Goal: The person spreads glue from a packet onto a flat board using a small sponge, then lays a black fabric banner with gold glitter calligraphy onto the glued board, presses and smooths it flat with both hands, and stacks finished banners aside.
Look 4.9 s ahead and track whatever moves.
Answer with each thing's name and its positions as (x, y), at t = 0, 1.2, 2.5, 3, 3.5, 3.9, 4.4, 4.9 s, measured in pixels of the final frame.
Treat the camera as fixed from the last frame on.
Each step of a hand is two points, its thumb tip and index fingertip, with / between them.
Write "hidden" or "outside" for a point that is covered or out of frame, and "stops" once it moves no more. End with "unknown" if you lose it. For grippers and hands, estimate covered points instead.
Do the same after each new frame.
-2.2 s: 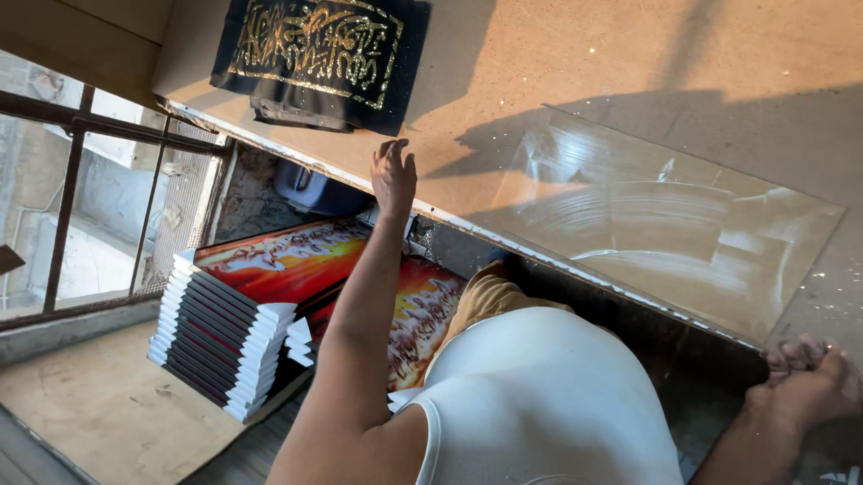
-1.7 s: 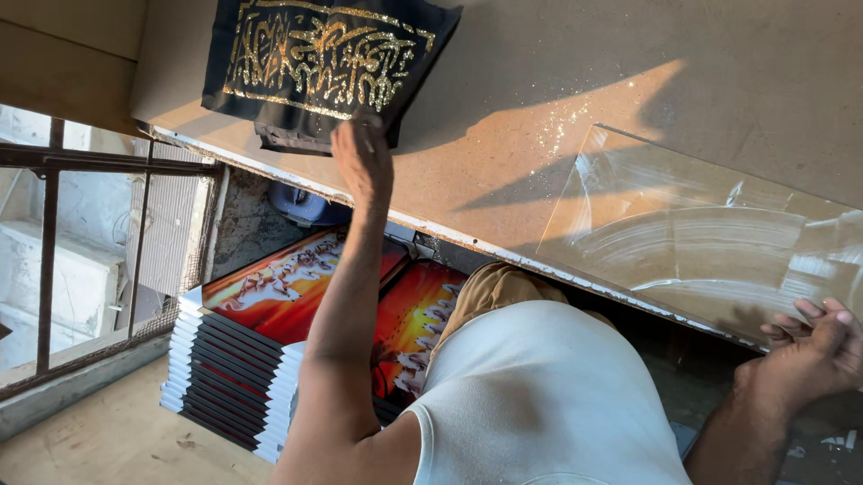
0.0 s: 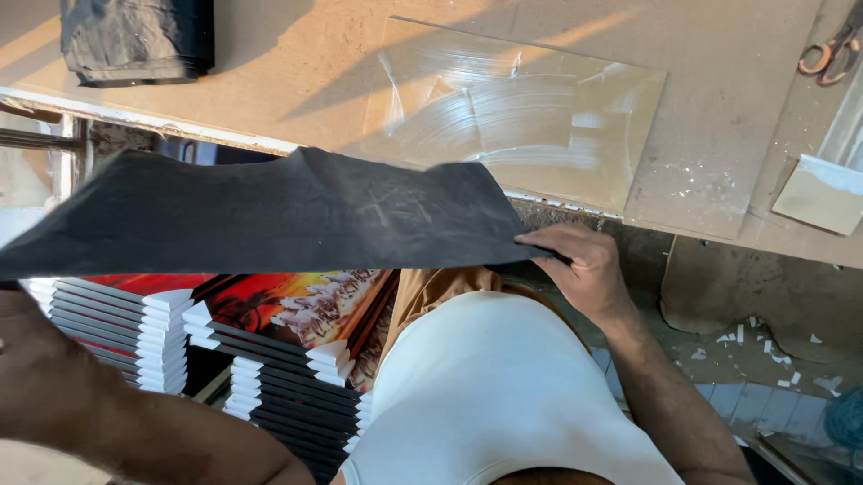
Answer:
black banner with gold calligraphy and border: (290, 218) (499, 123) (494, 101) (497, 98) (493, 104) (496, 107) (509, 24) (526, 12)
left hand: (20, 294)/(14, 295) (377, 36)/(374, 34) (353, 15)/(354, 14) (353, 8)/(356, 15) (354, 19)/(356, 34) (364, 92)/(358, 91) (312, 8)/(313, 5) outside
right hand: (533, 258)/(525, 236) (661, 91)/(664, 95) (693, 74)/(695, 79) (694, 77)/(692, 88) (674, 96)/(672, 102) (640, 152)/(648, 146) (744, 70)/(734, 66) (782, 69)/(753, 61)

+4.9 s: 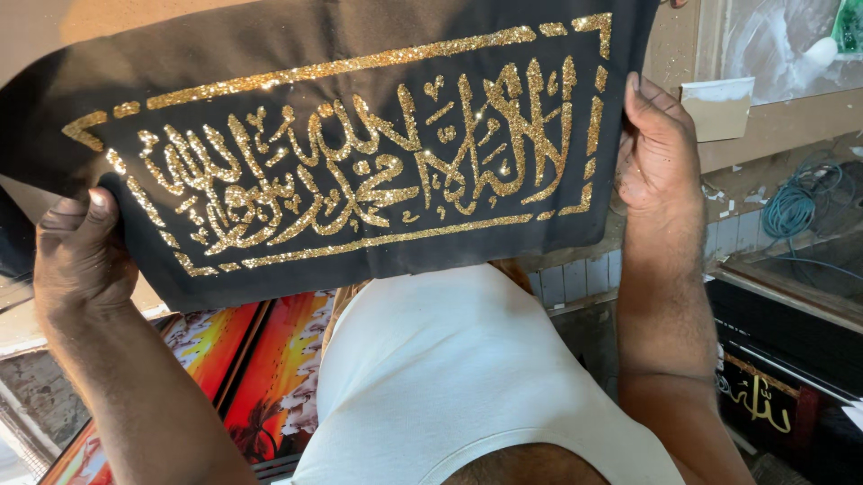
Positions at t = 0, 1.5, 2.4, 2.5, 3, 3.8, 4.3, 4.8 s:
black banner with gold calligraphy and border: (364, 148) (396, 144) (390, 145) stops
left hand: (102, 196)/(120, 192) (200, 142)/(216, 152) (313, 155)/(245, 116) (313, 154)/(244, 115) (314, 153)/(243, 115) (305, 132)/(226, 93) stops
right hand: (637, 83)/(607, 76) (570, 84)/(564, 80) (474, 135)/(509, 72) (476, 132)/(510, 71) (474, 130)/(514, 71) (473, 115)/(519, 48) (373, 146)/(406, 68) (465, 120)/(508, 51)

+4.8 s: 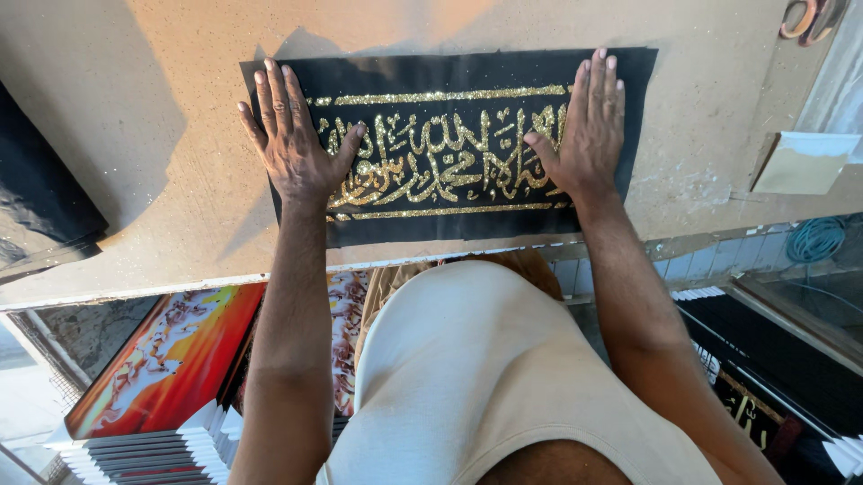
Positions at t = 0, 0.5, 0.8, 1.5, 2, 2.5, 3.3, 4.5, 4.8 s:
left hand: (361, 125)/(284, 68) (341, 137)/(276, 69) (363, 188)/(294, 140) (369, 190)/(297, 145) (368, 190)/(293, 143) (363, 189)/(292, 139) (363, 138)/(294, 80) (365, 138)/(295, 62) (422, 210)/(384, 148)
right hand: (534, 131)/(595, 60) (562, 121)/(634, 65) (545, 184)/(604, 132) (519, 190)/(580, 135) (445, 222)/(474, 143) (489, 146)/(531, 59) (555, 119)/(616, 58) (555, 112)/(628, 46) (523, 205)/(554, 141)

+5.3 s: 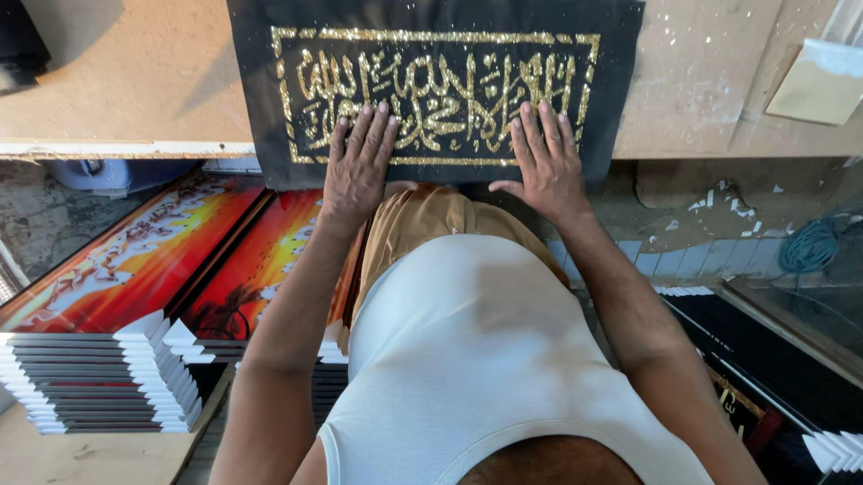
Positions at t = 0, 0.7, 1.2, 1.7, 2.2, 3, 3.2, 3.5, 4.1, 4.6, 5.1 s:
black banner with gold calligraphy and border: (434, 92) (434, 90) (417, 99) outside outside outside outside outside outside outside hidden
left hand: (419, 187)/(392, 115) (351, 177)/(308, 114) (357, 173)/(355, 168) (163, 63)/(165, 69) outside outside outside outside outside outside outside
right hand: (487, 189)/(515, 118) (561, 166)/(568, 116) (540, 192)/(551, 139) (478, 145)/(539, 67) (415, 89)/(466, 38) (437, 104)/(494, 76) (435, 107)/(493, 83) (432, 114)/(492, 94) (450, 157)/(501, 141) (450, 167)/(499, 153) (378, 86)/(421, 32)

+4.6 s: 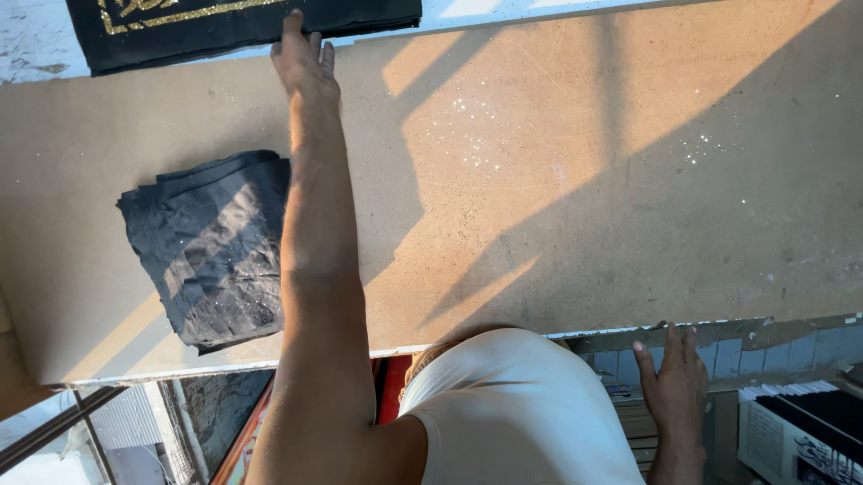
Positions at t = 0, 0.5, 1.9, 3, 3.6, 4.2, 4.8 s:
pile of loose black calligraphy fabrics: (218, 251) (218, 251) (218, 251) (235, 260) (211, 288) (296, 241) (294, 237)
left hand: (300, 2)/(278, 18) (282, 284)/(239, 304) (243, 301)/(248, 312) (242, 299)/(242, 316) (290, 272)/(276, 271) (269, 302)/(259, 309) (228, 293)/(233, 302)
right hand: (638, 344)/(675, 326) (593, 299)/(621, 258) (457, 289)/(445, 244) (443, 307)/(430, 264) (441, 292)/(436, 248) (480, 233)/(480, 211) (476, 237)/(478, 211)

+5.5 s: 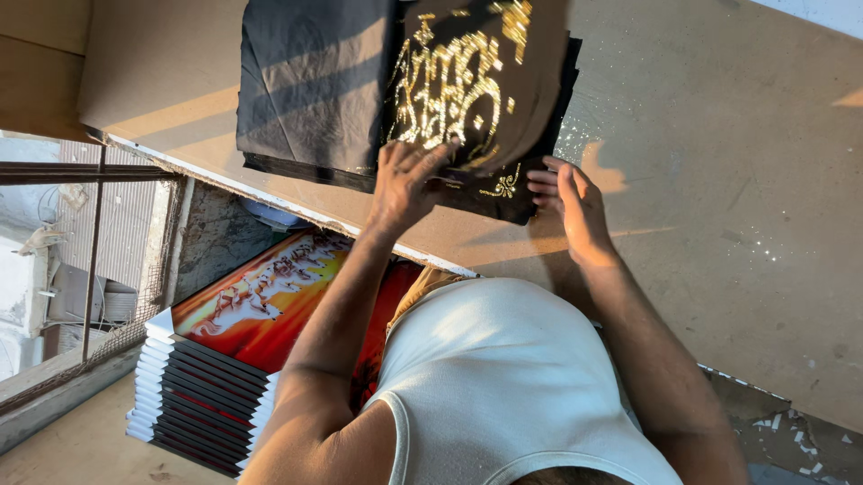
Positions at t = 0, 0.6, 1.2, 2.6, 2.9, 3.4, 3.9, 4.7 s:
pile of loose black calligraphy fabrics: (402, 101) (405, 108) (403, 111) (309, 39) (365, 57) hidden hidden hidden
left hand: (449, 184)/(450, 137) (321, 149)/(317, 155) (309, 113)/(293, 111) (355, 143)/(354, 99) (355, 130)/(345, 92) (607, 281)/(651, 251) (653, 298)/(698, 269) (820, 337)/outside
right hand: (561, 168)/(545, 159) (523, 161)/(523, 155) (524, 163)/(524, 161) (594, 212)/(615, 192) (706, 285)/(724, 279) outside outside outside

